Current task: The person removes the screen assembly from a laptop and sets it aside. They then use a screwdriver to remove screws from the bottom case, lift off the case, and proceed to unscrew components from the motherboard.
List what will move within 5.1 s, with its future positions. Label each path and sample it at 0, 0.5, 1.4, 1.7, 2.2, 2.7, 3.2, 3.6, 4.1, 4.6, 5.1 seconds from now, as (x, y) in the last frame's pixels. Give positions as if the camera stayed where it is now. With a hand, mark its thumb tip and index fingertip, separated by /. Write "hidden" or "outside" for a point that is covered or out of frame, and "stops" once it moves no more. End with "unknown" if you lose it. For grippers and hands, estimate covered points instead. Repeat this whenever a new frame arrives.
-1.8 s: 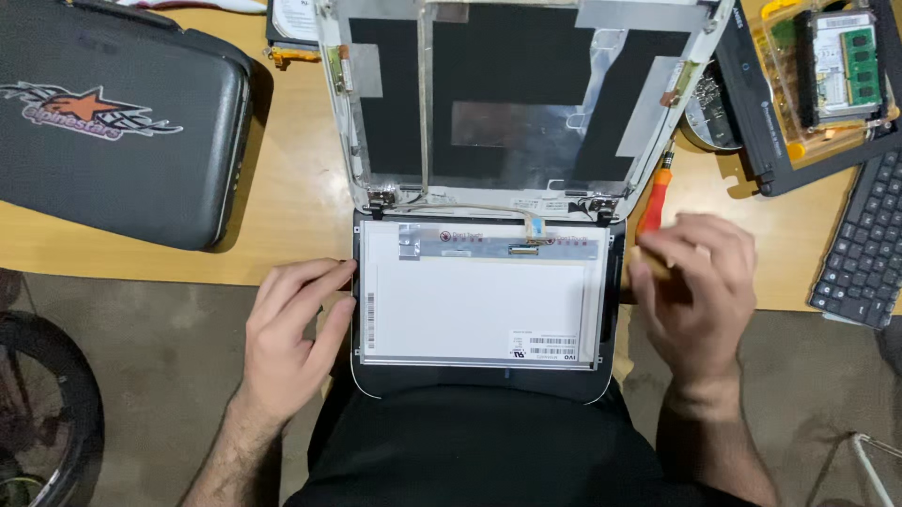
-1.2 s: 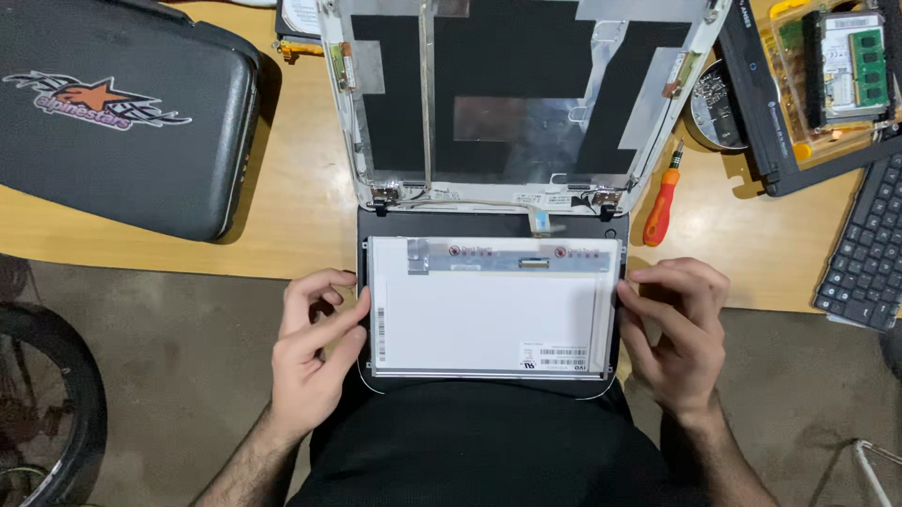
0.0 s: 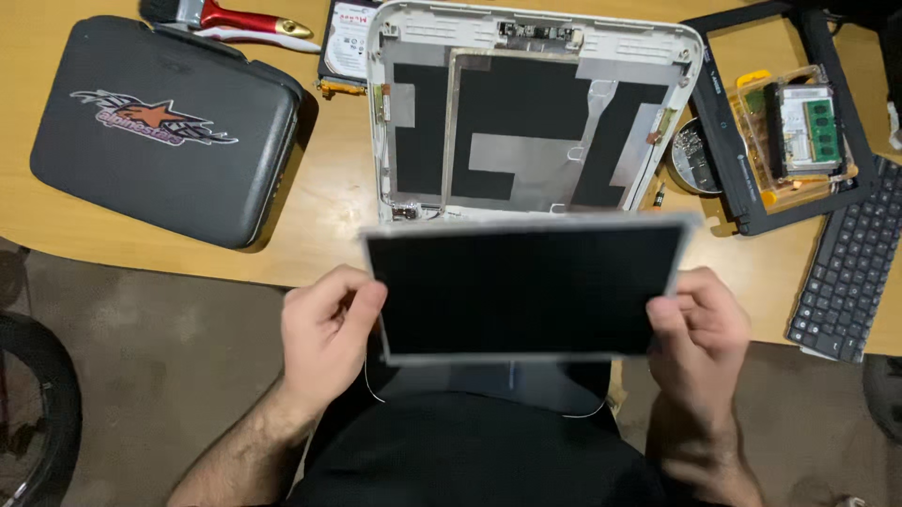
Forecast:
LCD screen panel: (521, 292) (507, 296) (336, 238) (201, 167) outside (277, 47) stops
orange-red screwdriver: (660, 197) (660, 197) (660, 197) (660, 197) (660, 197) (660, 197) (660, 197) (660, 197) (657, 234) (703, 255) (693, 272)
dark palm-rest cover with touchpad: (493, 380) (493, 380) (493, 380) (493, 380) (493, 380) (493, 380) (493, 380) (511, 305) (512, 287) stops
left hand: (377, 284)/(375, 308) (393, 310)/(392, 292) (270, 305)/(277, 295) (124, 214)/(159, 233) (209, 10)/(235, 32) (241, 50)/(215, 41) (372, 251)/(357, 195) (399, 293)/(387, 233) (430, 358)/(399, 244) (443, 385)/(389, 249) (415, 286)/(376, 208)
right hand: (658, 299)/(658, 304) (626, 316)/(607, 277) (580, 340)/(570, 284) (671, 273)/(679, 274) (637, 273)/(645, 274) (634, 276)/(640, 272) (630, 293)/(645, 284) (632, 320)/(633, 297) (633, 252)/(658, 225) (725, 269)/(694, 257) (693, 265)/(676, 271)

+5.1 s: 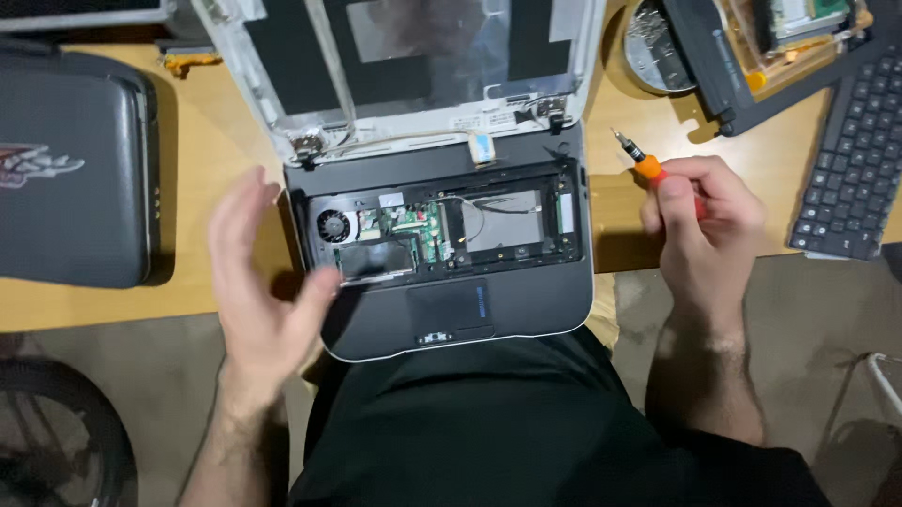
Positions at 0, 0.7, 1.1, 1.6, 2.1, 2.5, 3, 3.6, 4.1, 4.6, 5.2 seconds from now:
orange-red screwdriver: (665, 180) (709, 126) (686, 133) (674, 150) (665, 174) (662, 153) (674, 150) (665, 146) (653, 198) (633, 250) (631, 242)
open white laptop: (430, 149) (432, 160) (442, 161) (438, 174) (443, 173) (441, 175) (438, 173) (441, 169) (434, 166) (442, 153) (435, 147)
left hand: (334, 267)/(262, 185) (251, 97)/(263, 62) (244, 112)/(261, 95) (232, 121)/(232, 86) (238, 121)/(237, 87) (237, 123)/(231, 81) (227, 115)/(246, 98) (237, 105)/(239, 62) (238, 102)/(228, 73) (275, 141)/(282, 89) (318, 209)/(256, 130)
right hand: (671, 171)/(654, 183) (704, 122)/(696, 116) (640, 137)/(681, 110) (630, 152)/(682, 129) (604, 168)/(654, 154) (599, 151)/(652, 131) (617, 164)/(669, 149) (630, 141)/(630, 136) (645, 198)/(644, 180) (622, 247)/(623, 229) (618, 248)/(606, 224)

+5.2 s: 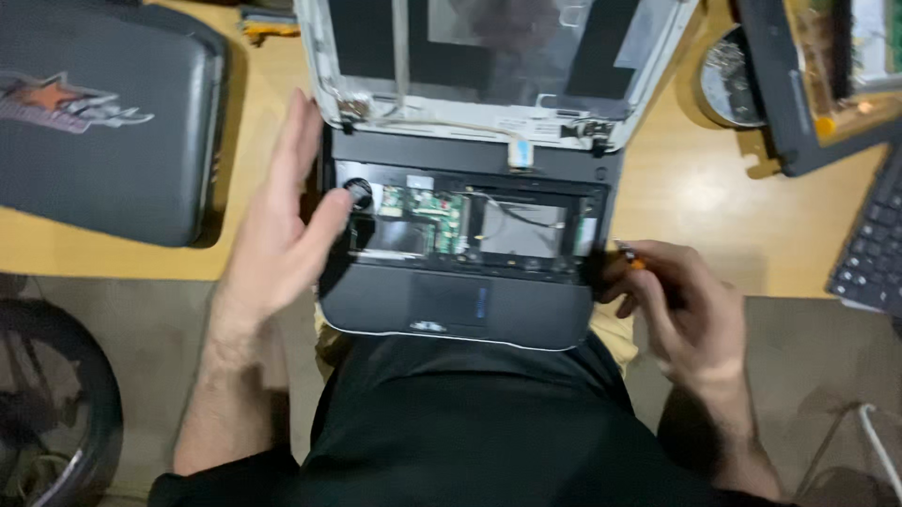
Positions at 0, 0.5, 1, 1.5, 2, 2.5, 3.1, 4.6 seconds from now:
orange-red screwdriver: (648, 270) (708, 236) (719, 257) (688, 308) (701, 331) (726, 322) (732, 327) (698, 318)
open white laptop: (472, 141) (472, 141) (478, 139) (475, 132) (511, 132) (518, 133) (518, 133) (501, 135)
dark palm-rest cover with touchpad: (462, 237) (467, 236) (471, 228) (472, 218) (501, 208) (526, 201) (527, 198) (513, 194)
left hand: (347, 187)/(296, 94) (526, 365)/(496, 267) (535, 336)/(512, 268) (534, 332)/(513, 263) (551, 327)/(534, 253) (598, 302)/(564, 231) (607, 293)/(565, 226) (589, 294)/(563, 224)
right hand: (635, 274)/(627, 248) (680, 226)/(708, 208) (688, 250)/(733, 241) (649, 308)/(703, 300) (659, 325)/(716, 320) (679, 311)/(737, 304) (690, 315)/(746, 316) (650, 324)/(679, 302)

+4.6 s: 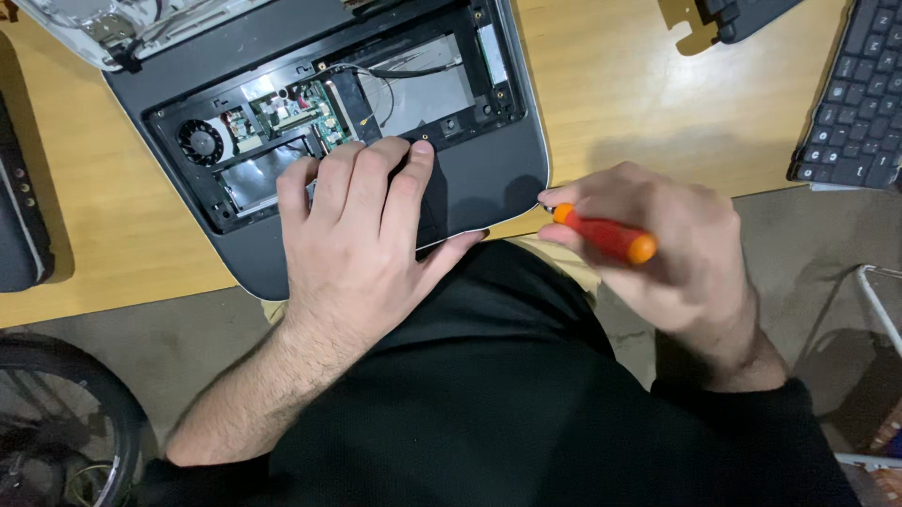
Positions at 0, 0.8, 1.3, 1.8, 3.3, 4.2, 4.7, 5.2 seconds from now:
orange-red screwdriver: (599, 231) (594, 239) (593, 258) (600, 288) (581, 226) (563, 234) (551, 249) (541, 241)
open white laptop: (293, 49) (282, 41) (289, 33) (293, 28) (269, 66) (252, 82) (255, 91) (257, 89)
dark palm-rest cover with touchpad: (338, 130) (331, 126) (333, 122) (333, 120) (401, 102) (383, 106) stops
left hand: (483, 227)/(416, 151) (477, 231)/(414, 151) (476, 226)/(411, 149) (444, 238)/(420, 147) (452, 292)/(393, 230) (451, 294)/(381, 241) stops
right hand: (547, 250)/(575, 216) (544, 248)/(578, 227) (539, 248)/(584, 257) (562, 271)/(597, 276) (526, 233)/(587, 201) (507, 248)/(570, 220) (496, 258)/(537, 238) (502, 254)/(528, 237)

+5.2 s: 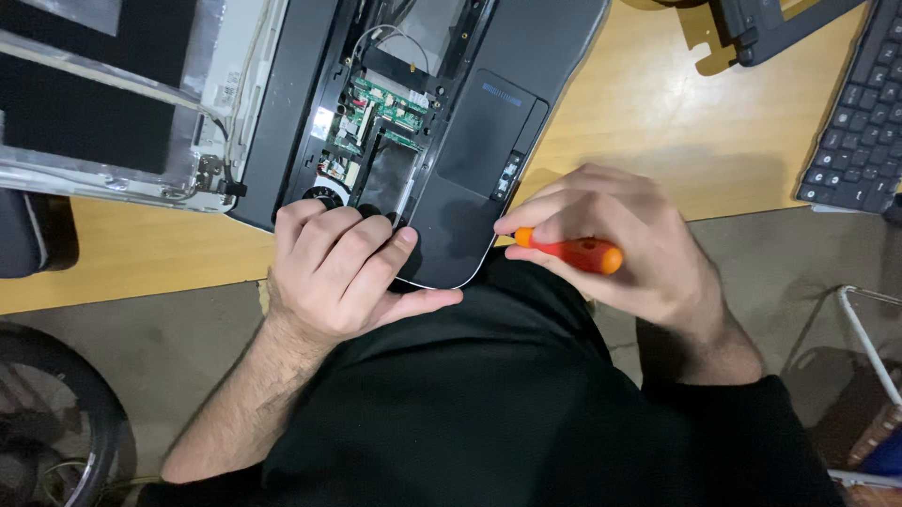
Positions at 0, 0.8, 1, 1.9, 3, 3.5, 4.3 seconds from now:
orange-red screwdriver: (564, 248) (564, 249) (570, 252) (610, 255) (573, 274) (579, 289) (564, 308)
open white laptop: (285, 85) (275, 85) (276, 91) (270, 106) (265, 105) stops
dark palm-rest cover with touchpad: (406, 107) (405, 108) (405, 108) (405, 95) (400, 91) stops
left hand: (469, 297)/(402, 240) (468, 293)/(400, 240) (470, 295)/(403, 235) (485, 260)/(432, 211) (481, 257)/(429, 208) (482, 254)/(429, 208) (469, 250)/(429, 212)
right hand: (522, 259)/(551, 243) (535, 235)/(548, 247) (542, 236)/(552, 251) (602, 262)/(623, 239) (516, 269)/(552, 289) (522, 287)/(562, 285) (526, 287)/(569, 306)

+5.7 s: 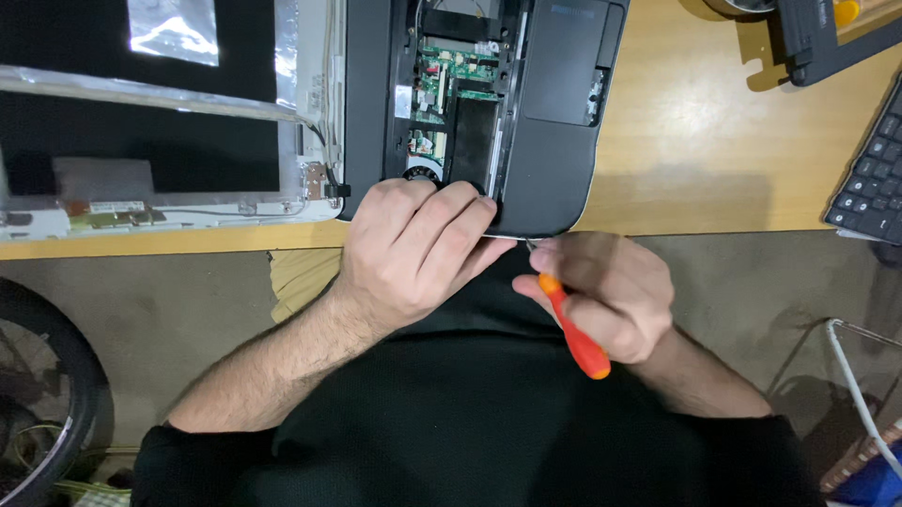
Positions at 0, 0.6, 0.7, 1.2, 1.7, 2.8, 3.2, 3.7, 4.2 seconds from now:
orange-red screwdriver: (569, 320) (576, 324) (616, 307) (543, 193) (508, 202) (483, 239) (483, 253) (493, 264) (498, 278)
open white laptop: (350, 92) (324, 67) (305, 56) (347, 34) (373, 26) (406, 30) stops
dark palm-rest cover with touchpad: (479, 77) (461, 67) (442, 72) (395, 142) (392, 145) (388, 168) (399, 167) (418, 176) (429, 189)
left hand: (513, 231)/(486, 203) (491, 240)/(450, 194) (462, 247)/(420, 198) (348, 304)/(303, 251) (308, 272)/(273, 221) (340, 318)/(204, 251) (348, 315)/(217, 255) (361, 311)/(248, 258) (361, 317)/(255, 268)
right hand: (513, 289)/(563, 298) (527, 308)/(576, 319) (565, 276)/(590, 291) (476, 257)/(538, 192) (501, 263)/(486, 192) (456, 304)/(463, 227) (442, 307)/(463, 239) (443, 305)/(483, 253) (436, 314)/(493, 266)

